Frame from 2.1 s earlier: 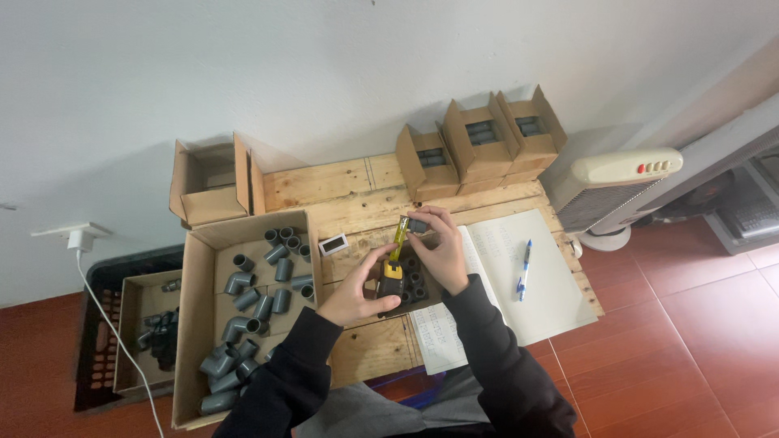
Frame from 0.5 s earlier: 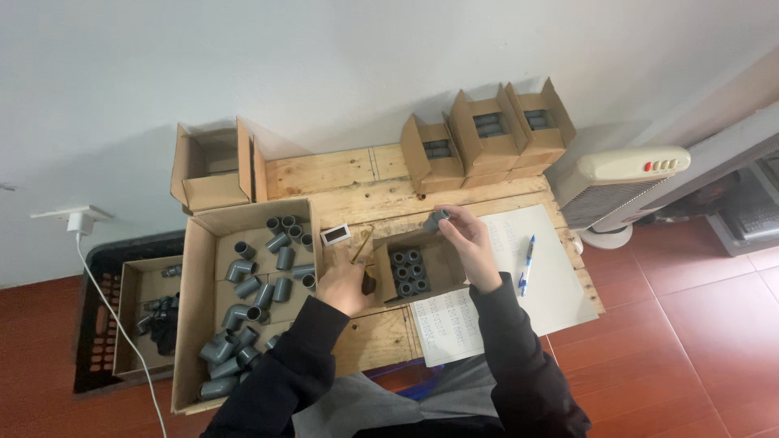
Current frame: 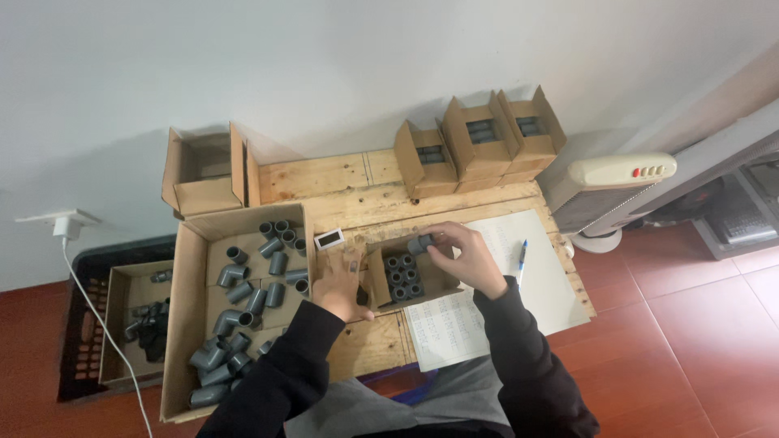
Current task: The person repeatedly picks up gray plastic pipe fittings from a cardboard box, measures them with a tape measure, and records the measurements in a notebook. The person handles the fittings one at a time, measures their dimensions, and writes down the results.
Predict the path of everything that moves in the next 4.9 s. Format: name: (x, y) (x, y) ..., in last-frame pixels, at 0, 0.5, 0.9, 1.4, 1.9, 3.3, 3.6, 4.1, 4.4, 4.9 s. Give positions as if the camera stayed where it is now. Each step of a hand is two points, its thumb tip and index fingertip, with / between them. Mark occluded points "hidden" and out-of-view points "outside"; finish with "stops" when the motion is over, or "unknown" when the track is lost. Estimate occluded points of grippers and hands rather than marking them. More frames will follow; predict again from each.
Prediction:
gray plastic pipe fitting: (420, 245) (429, 275) (432, 278) (430, 284) stops
left hand: (375, 320)/(356, 252) (407, 322)/(393, 248) (405, 313)/(393, 250) (403, 312)/(394, 250) (405, 311)/(392, 250) (403, 308)/(392, 265) (402, 307)/(392, 266) (401, 308)/(391, 266) (401, 310)/(390, 267) (403, 300)/(388, 257)
right hand: (427, 250)/(421, 232) (438, 274)/(431, 270) (435, 280)/(431, 275) (434, 284)/(430, 281) (429, 268)/(428, 271) (499, 245)/(503, 250) (510, 245)/(508, 250) (535, 257)/(524, 250) (535, 258)/(523, 250) (507, 251)/(493, 243)

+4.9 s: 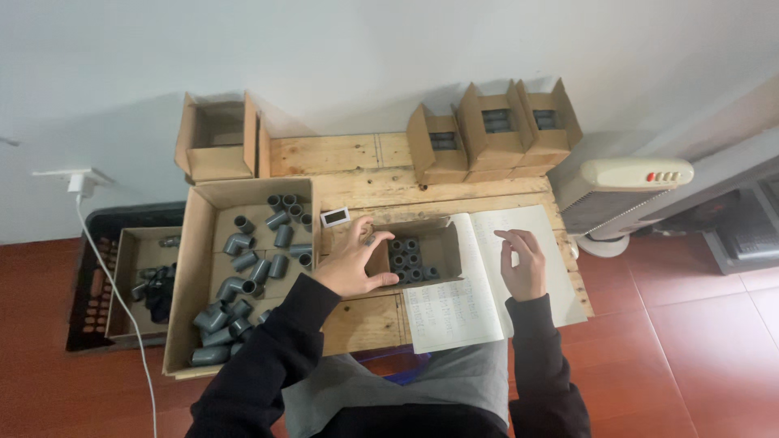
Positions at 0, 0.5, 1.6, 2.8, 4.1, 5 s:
yellow and black tape measure: hidden (349, 275) (349, 275) (360, 248) (383, 251) (387, 252)
gray plastic pipe fitting: hidden hidden (278, 292) (415, 203) stops
left hand: (402, 281)/(391, 238) (252, 291)/(255, 286) (286, 301)/(291, 281) (370, 264)/(357, 233) (393, 271)/(391, 221) (395, 277)/(392, 215)
right hand: (509, 243)/(496, 234) (444, 242)/(429, 237) (419, 255)/(407, 248) (412, 210)/(412, 192) (409, 212)/(414, 194) (410, 206)/(413, 189)

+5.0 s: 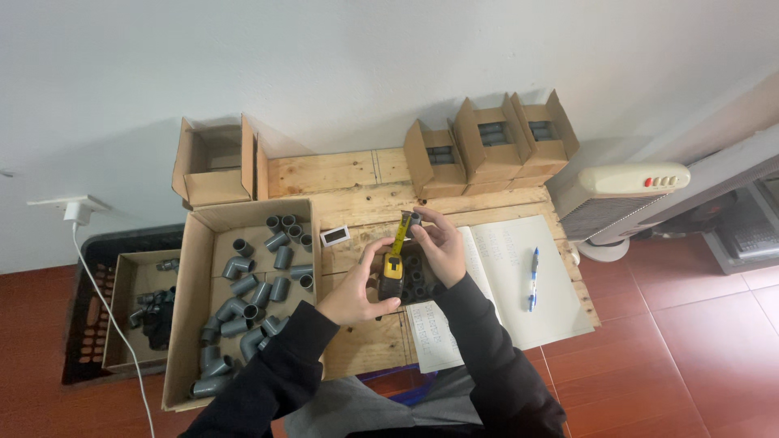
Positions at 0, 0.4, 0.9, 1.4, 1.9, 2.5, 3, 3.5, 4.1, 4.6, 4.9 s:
right hand: (412, 226)/(415, 209) (416, 225)/(416, 208) (418, 224)/(416, 207) (418, 224)/(416, 208) (417, 224)/(414, 208) (419, 225)/(420, 209) (430, 218)/(415, 211) (430, 219)/(415, 212) (429, 219)/(415, 212) (413, 229)/(419, 207) (410, 232)/(418, 208)

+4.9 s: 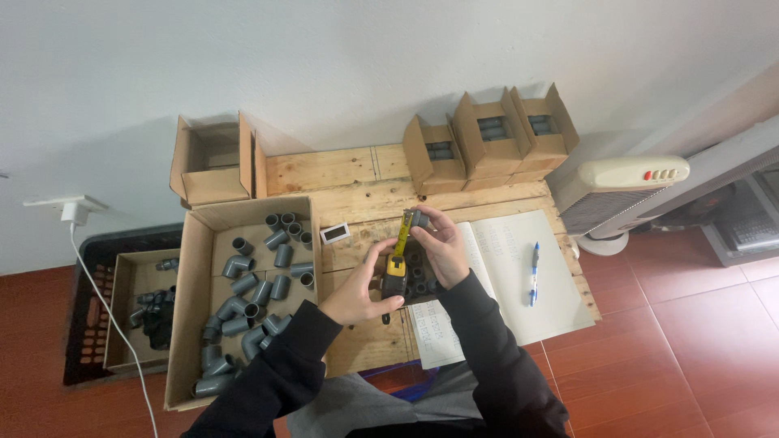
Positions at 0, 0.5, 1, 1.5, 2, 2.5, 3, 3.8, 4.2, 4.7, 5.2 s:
yellow and black tape measure: (393, 276) (393, 277) (393, 276) (392, 275) (393, 277) (393, 277) (392, 277) (393, 278) (363, 260) (365, 291) (365, 296)
gray plastic pipe fitting: (420, 220) (420, 221) (420, 220) (420, 220) (424, 222) (424, 223) (423, 223) (424, 224) (432, 224) (433, 233) (432, 242)
left hand: (404, 299)/(397, 238) (404, 300)/(397, 239) (404, 302)/(397, 240) (404, 303)/(397, 240) (403, 303)/(399, 241) (402, 303)/(398, 241) (402, 303)/(398, 241) (402, 301)/(398, 239) (378, 277)/(364, 236) (369, 307)/(357, 272) (379, 316)/(360, 267)
right hand: (409, 230)/(418, 205) (408, 231)/(416, 206) (409, 230)/(417, 207) (410, 229)/(415, 209) (410, 231)/(421, 208) (410, 232)/(420, 209) (411, 231)/(421, 209) (410, 232)/(420, 209) (438, 219)/(431, 210) (441, 229)/(433, 221) (442, 230)/(432, 221)

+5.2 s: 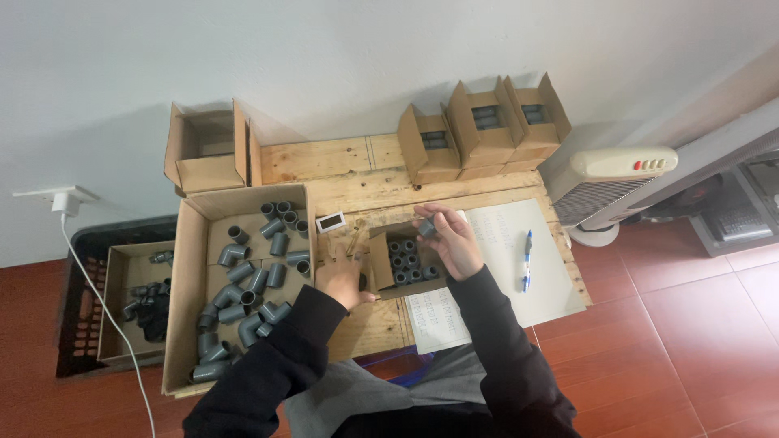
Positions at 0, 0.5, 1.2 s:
gray plastic pipe fitting: (427, 226) (428, 236) (429, 248)
left hand: (375, 301)/(356, 253) (383, 304)/(377, 229) (385, 305)/(391, 238)
right hand: (437, 214)/(427, 206) (424, 227)/(426, 219) (428, 249)/(431, 241)

